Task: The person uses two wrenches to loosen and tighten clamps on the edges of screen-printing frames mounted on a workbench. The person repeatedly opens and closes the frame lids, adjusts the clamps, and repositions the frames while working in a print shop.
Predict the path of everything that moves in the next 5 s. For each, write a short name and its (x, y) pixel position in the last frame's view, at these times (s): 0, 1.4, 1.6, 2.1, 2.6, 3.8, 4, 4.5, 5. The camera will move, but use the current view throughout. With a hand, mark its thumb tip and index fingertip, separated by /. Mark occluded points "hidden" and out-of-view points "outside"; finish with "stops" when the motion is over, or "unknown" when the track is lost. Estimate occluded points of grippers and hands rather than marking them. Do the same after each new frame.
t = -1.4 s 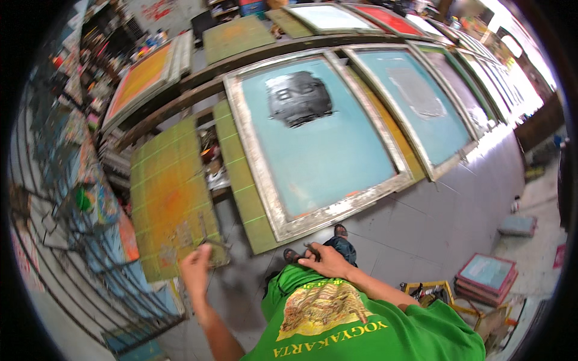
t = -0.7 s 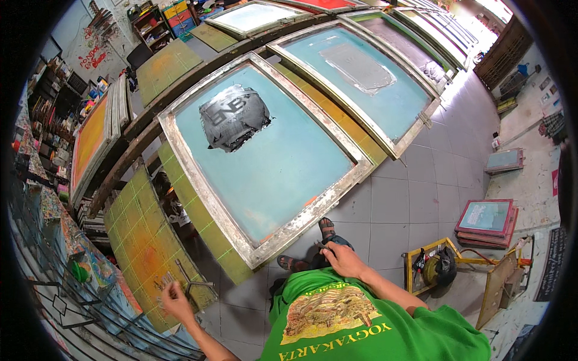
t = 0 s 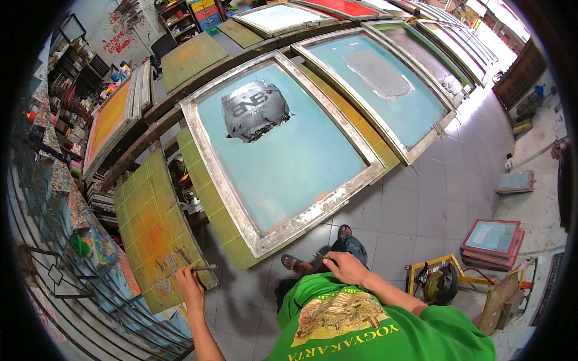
Y-shaped socket wrench: (194, 267) (267, 276) (242, 279) (245, 257) (225, 256) (146, 112) (150, 108) (245, 181) (290, 183)
open-end spanner: (323, 257) (408, 187) (384, 167) (373, 152) (371, 148) (257, 46) (245, 38) (345, 151) (360, 147)
blue screen frame with black ink patch: (278, 147) (278, 147) (274, 141) (272, 141) (258, 128) (198, 63) (202, 57) stops
left hand: (193, 274)/(193, 267) (257, 257)/(277, 268) (238, 267)/(250, 271) (254, 255)/(247, 253) (233, 245)/(235, 248) (160, 103)/(158, 108) (160, 102)/(159, 106) (237, 173)/(244, 173) (299, 188)/(298, 183)
right hand: (326, 261)/(327, 260) (406, 190)/(406, 193) (380, 170)/(384, 169) (363, 160)/(371, 153) (358, 149)/(368, 151) (236, 50)/(245, 49) (239, 44)/(248, 43) (339, 154)/(343, 150) (365, 156)/(363, 146)

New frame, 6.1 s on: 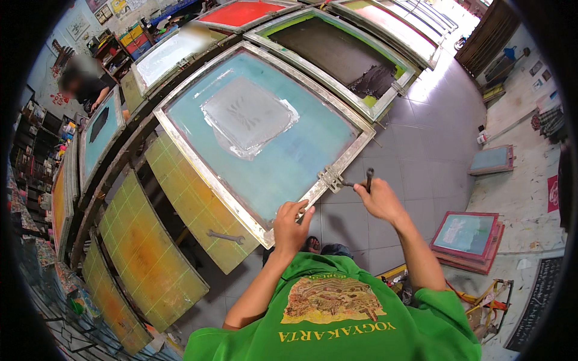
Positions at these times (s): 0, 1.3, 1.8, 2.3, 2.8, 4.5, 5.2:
Y-shaped socket wrench: (363, 184) (355, 179) (347, 169) (348, 165) (350, 168) (345, 179) (340, 175)
left hand: (311, 210)/(306, 203) (319, 206)/(311, 199) (306, 200)/(303, 196) (306, 198)/(301, 197) (302, 197)/(298, 194) (332, 189)/(326, 188) (330, 188)/(321, 183)
right hand: (356, 187)/(363, 193) (354, 176)/(353, 172) (336, 180)/(343, 183) (335, 176)/(346, 181) (345, 182)/(342, 176) (335, 186)/(339, 179) (334, 181)/(337, 175)

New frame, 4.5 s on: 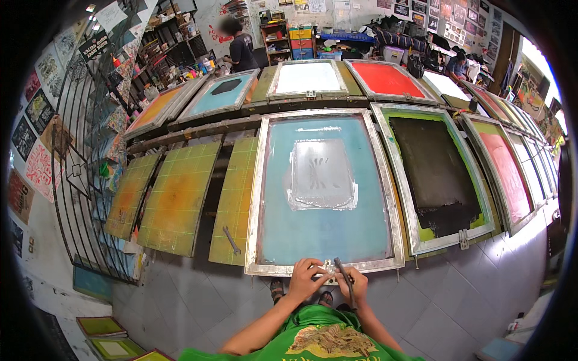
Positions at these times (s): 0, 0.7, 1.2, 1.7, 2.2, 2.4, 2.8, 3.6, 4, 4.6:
left hand: (328, 276)/(324, 272) (328, 275)/(325, 265) (328, 271)/(321, 267) (320, 274)/(319, 268) (326, 269)/(316, 262) (323, 274)/(320, 267) (325, 270)/(320, 266) (323, 272)/(318, 269) (312, 283)/(317, 280) (310, 283)/(320, 285)

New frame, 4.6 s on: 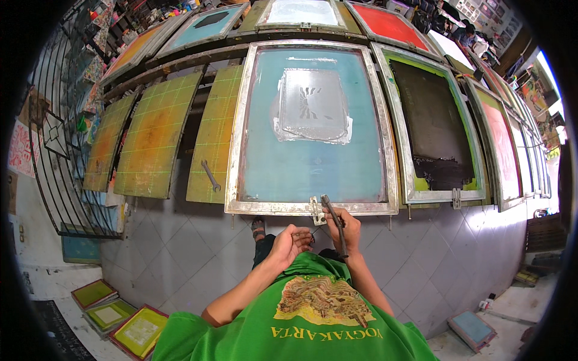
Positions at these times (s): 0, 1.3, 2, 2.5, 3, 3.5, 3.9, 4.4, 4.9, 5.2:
Y-shaped socket wrench: (335, 222) (334, 236) (299, 248) (334, 219) (373, 212) (402, 220) (319, 237) (322, 211) (383, 213) (409, 213)
slotted metal clamp bracket: (318, 210) (322, 212) (275, 226) (247, 202) (259, 203) (271, 224) (294, 247) (268, 210) (262, 221) (259, 229)
left hand: (297, 227)/(307, 230) (150, 176)/(148, 174) (259, 213)/(275, 216) (253, 192)/(253, 205) (268, 193)/(260, 202) (276, 206)/(286, 218) (299, 230)/(301, 245) (275, 200)/(270, 211) (279, 201)/(274, 210) (285, 202)/(281, 208)
right hand: (327, 216)/(330, 210) (326, 223)/(323, 233) (282, 239)/(285, 242) (327, 215)/(337, 216) (370, 212)/(377, 213) (382, 217)/(379, 220) (304, 237)/(311, 235) (317, 214)/(324, 215) (378, 214)/(386, 212) (411, 207)/(413, 210)

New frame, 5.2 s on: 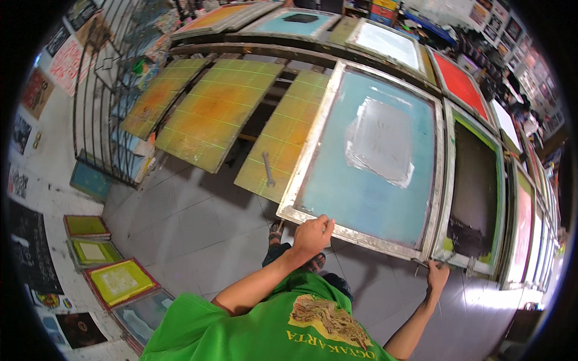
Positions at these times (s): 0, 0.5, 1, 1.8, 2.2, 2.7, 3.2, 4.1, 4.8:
Y-shaped socket wrench: (428, 264) (339, 237) (277, 172) (282, 176) (280, 177) (239, 194) (198, 191) (157, 125) (162, 155)
open-end spanner: (268, 170) (268, 170) (262, 170) (269, 173) (270, 169) (233, 182) (190, 183) (155, 118) hidden
slotted metal clamp bracket: (305, 241) (299, 252) (203, 200) (200, 161) (200, 146) hidden hidden (143, 114) hidden
left hand: (331, 222)/(325, 226) (312, 244)/(318, 248) (211, 193)/(211, 192) (203, 150)/(204, 148) (203, 144)/(204, 142) (202, 156)/(205, 155) (203, 157)/(202, 156) (145, 114)/(147, 112) (145, 112)/(148, 115)
right hand: (431, 259)/(432, 262) (318, 245)/(321, 246) (265, 179)/(278, 178) (273, 182)/(284, 181) (270, 180)/(281, 181) (235, 189)/(238, 197) (198, 184)/(199, 192) (155, 123)/(161, 124) (158, 148)/(161, 157)

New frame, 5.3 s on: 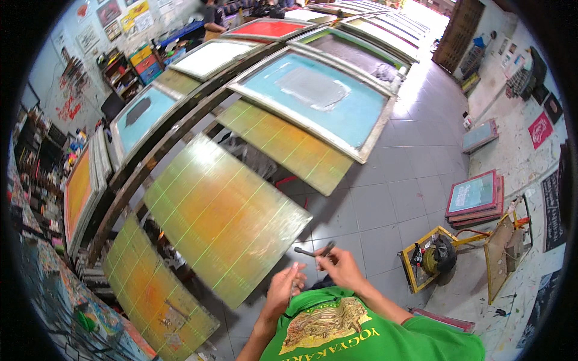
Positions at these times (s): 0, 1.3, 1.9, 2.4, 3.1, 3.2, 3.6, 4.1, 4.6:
Y-shaped socket wrench: (319, 254) (404, 125) (397, 105) (422, 109) (394, 158) (387, 170) (361, 188) (338, 164) (358, 203)
slotted metal clamp bracket: hidden hidden (405, 114) (391, 153) (356, 224) (344, 245) (267, 308) (183, 326) (169, 320)
left hand: (291, 262)/(304, 268) (406, 117)/(410, 132) (393, 98)/(400, 107) (416, 100)/(422, 115) (365, 214)/(345, 226) (351, 237)/(330, 251) (275, 294)/(254, 316) (191, 327)/(178, 329) (173, 316)/(168, 325)
right hand: (320, 261)/(317, 256) (415, 139)/(413, 116) (410, 125)/(403, 115) (422, 113)/(409, 108) (394, 161)/(387, 166) (388, 176)/(381, 180) (360, 196)/(353, 198) (333, 170)/(328, 170) (350, 206)/(347, 206)

